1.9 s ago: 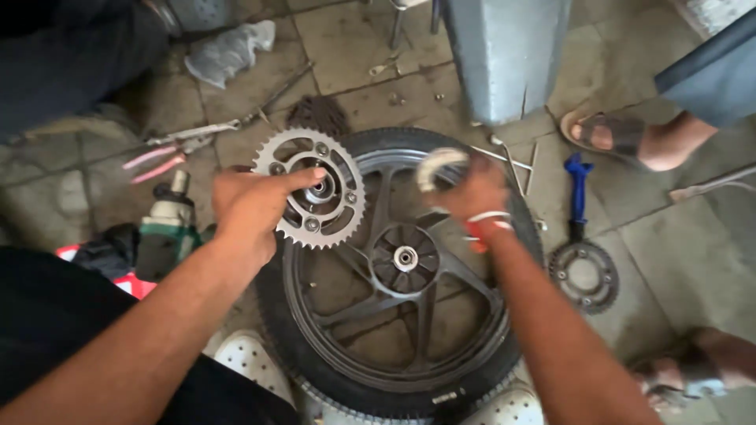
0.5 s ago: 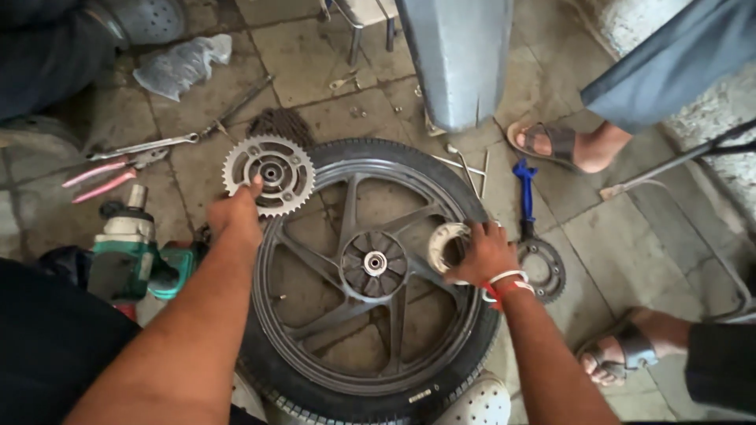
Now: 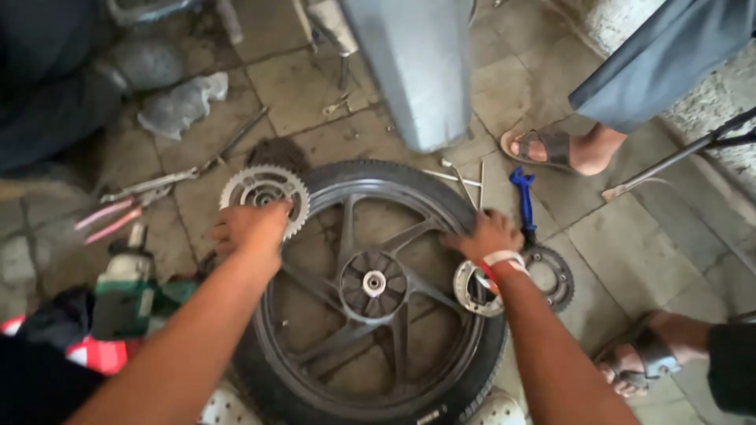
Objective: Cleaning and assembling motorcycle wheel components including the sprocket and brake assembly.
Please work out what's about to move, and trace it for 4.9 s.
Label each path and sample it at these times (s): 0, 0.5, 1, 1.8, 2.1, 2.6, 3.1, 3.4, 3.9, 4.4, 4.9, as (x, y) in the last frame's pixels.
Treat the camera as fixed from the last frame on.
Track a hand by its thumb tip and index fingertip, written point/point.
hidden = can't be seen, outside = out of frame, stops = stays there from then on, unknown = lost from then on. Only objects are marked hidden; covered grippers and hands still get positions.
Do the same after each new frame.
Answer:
round brake backing plate with lever: hidden hidden hidden outside (374, 372) (347, 314) (353, 325) (351, 330) (360, 320) (301, 326) (267, 303)
worn dark brake shoe pair: hidden hidden hidden outside outside (353, 332) (392, 340) (456, 315) (538, 363) (508, 360) (508, 360)
blue chain cleaning brush: (524, 203) (524, 203) (524, 203) (524, 203) (524, 203) (524, 203) (524, 203) (524, 203) (524, 203) (529, 219) (521, 229)
left hand: (284, 203)/(232, 218) (250, 256)/(226, 255) (325, 209)/(294, 210) (261, 328)/(405, 332) (298, 300)/(382, 296) (310, 272)/(351, 266) (305, 283)/(362, 278) (306, 283)/(374, 280) (309, 275)/(376, 268) (254, 273)/(296, 266) (238, 236)/(289, 247)
right hand: (448, 243)/(475, 213) (438, 129)/(449, 129) (469, 131)/(479, 138) (495, 361)/(479, 352) (382, 423)/(412, 377) (389, 318)/(383, 312) (384, 321)/(404, 272) (440, 268)/(449, 245) (543, 342)/(561, 353) (524, 269)/(533, 265) (531, 224)/(534, 235)

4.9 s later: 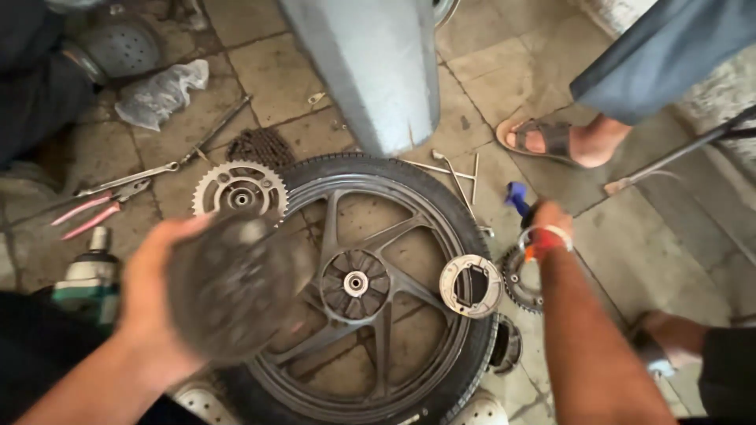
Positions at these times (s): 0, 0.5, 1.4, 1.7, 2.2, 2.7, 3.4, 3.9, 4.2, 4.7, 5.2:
round brake backing plate with lever: (234, 286) (262, 295) (298, 318) (312, 318) (302, 311) (302, 311) (310, 306) (297, 280) (302, 282) (297, 296) (297, 298)
blue chain cleaning brush: (522, 207) outside hidden hidden outside outside outside outside outside outside outside
left hand: (196, 214)/(259, 226) (216, 204)/(290, 230) (297, 253)/(345, 279) (319, 257)/(354, 272) (319, 257)/(349, 275) (310, 258)/(349, 263) (312, 277)/(348, 266) (277, 239)/(313, 244) (288, 247)/(325, 254) (274, 242)/(321, 241) (283, 240)/(333, 254)
right hand: (536, 202)/(539, 214) (684, 248)/(642, 242) outside/(293, 404) (303, 413)/(304, 370) (291, 422)/(292, 387) (287, 422)/(299, 376) (340, 336)/(356, 310) (326, 358)/(342, 316) (325, 351)/(342, 314) (309, 380)/(320, 341) (313, 366)/(323, 324)

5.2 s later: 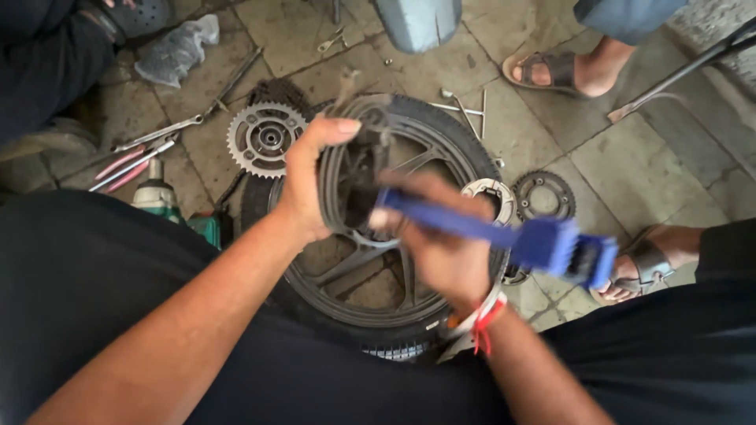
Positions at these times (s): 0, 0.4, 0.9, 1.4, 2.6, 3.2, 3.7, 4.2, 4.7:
blue chain cleaning brush: (490, 231) (454, 266) (496, 212) (515, 239) (487, 214) (478, 233) (495, 224) (441, 284) (450, 279)
left hand: (342, 121)/(380, 139) (348, 132)/(380, 138) (347, 138)/(379, 152) (336, 117)/(383, 128) (354, 132)/(379, 146) (350, 128)/(379, 142) (342, 115)/(374, 129) (329, 116)/(359, 126) (318, 115)/(348, 121)
right hand: (371, 224)/(378, 190) (359, 229)/(372, 192) (368, 220)/(376, 189) (394, 209)/(402, 173) (364, 213)/(364, 186) (361, 212)/(368, 190) (367, 215)/(378, 184) (361, 233)/(374, 201) (358, 216)/(372, 190)

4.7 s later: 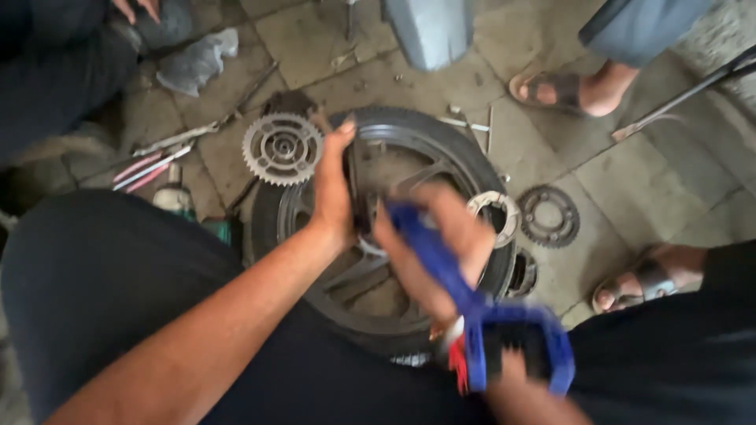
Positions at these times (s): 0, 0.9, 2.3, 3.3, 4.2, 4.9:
round brake backing plate with lever: (358, 187) (348, 173) (389, 230) (373, 207) (372, 195) (372, 198)
blue chain cleaning brush: (463, 292) (468, 306) (579, 193) (569, 237) (481, 232) (500, 193)
left hand: (338, 126)/(366, 133) (301, 118)/(352, 126) (411, 174)/(429, 219) (363, 141)/(400, 154) (363, 130)/(403, 154) (366, 133)/(403, 155)
right hand: (374, 225)/(389, 201) (407, 236)/(418, 220) (451, 207)/(451, 181) (453, 201)/(469, 186) (419, 206)/(428, 185) (414, 196)/(423, 179)

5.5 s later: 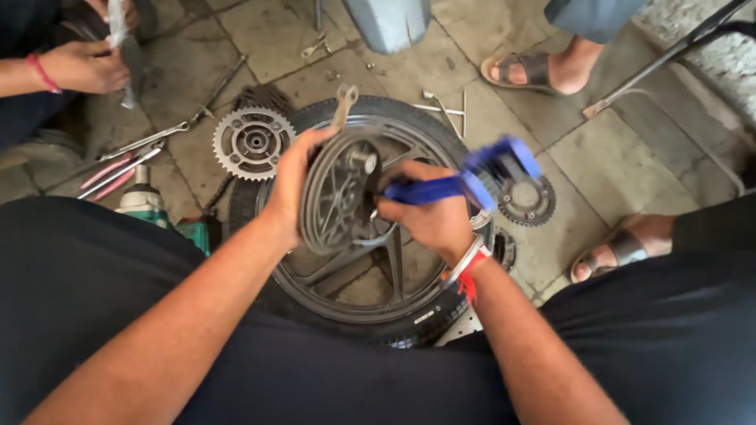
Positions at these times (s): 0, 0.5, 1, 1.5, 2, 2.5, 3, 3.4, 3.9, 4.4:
blue chain cleaning brush: (455, 185) (525, 153) (486, 175) (475, 185) (468, 192) (481, 145) (517, 162) (491, 153) (477, 155) (521, 125)
left hand: (326, 129)/(365, 150) (312, 113)/(373, 117) (310, 112)/(374, 123) (334, 132)/(373, 157) (337, 128)/(369, 152) (327, 118)/(373, 135) (314, 112)/(376, 120) (321, 121)/(381, 137) (334, 124)/(375, 146) (343, 135)/(377, 153)
right hand: (388, 198)/(393, 179) (437, 141)/(440, 131) (401, 219)/(394, 185) (399, 240)/(396, 207) (392, 226)/(386, 188) (397, 217)/(391, 189) (390, 189)/(396, 161) (387, 186)/(390, 157) (380, 184)/(388, 157) (404, 182)/(399, 155)

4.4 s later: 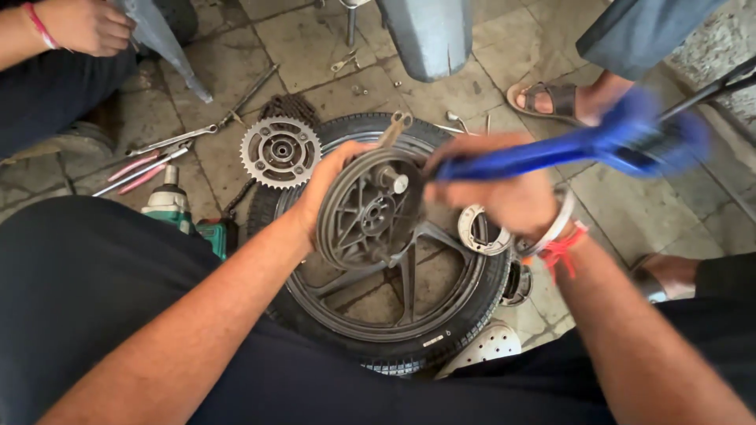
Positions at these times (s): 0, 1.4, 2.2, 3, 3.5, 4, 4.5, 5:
round brake backing plate with lever: (371, 211) (363, 194) (364, 187) (367, 188) (363, 190) (344, 163) (358, 181) (364, 188)
blue chain cleaning brush: (555, 151) (518, 210) (518, 178) (472, 255) (494, 228) (505, 216) (462, 282) (472, 278)
left hand: (371, 147)/(403, 167) (350, 127)/(412, 134) (352, 125)/(410, 131) (342, 125)/(385, 136) (351, 129)/(389, 140) (309, 106)/(366, 116) (325, 119)/(367, 135) (332, 124)/(369, 141)
right hand: (433, 199)/(429, 172) (413, 231)/(420, 188) (416, 216)/(411, 182) (375, 227)/(387, 192) (379, 228)/(392, 201) (401, 234)/(414, 202) (405, 258)/(393, 241) (403, 259)/(395, 239)

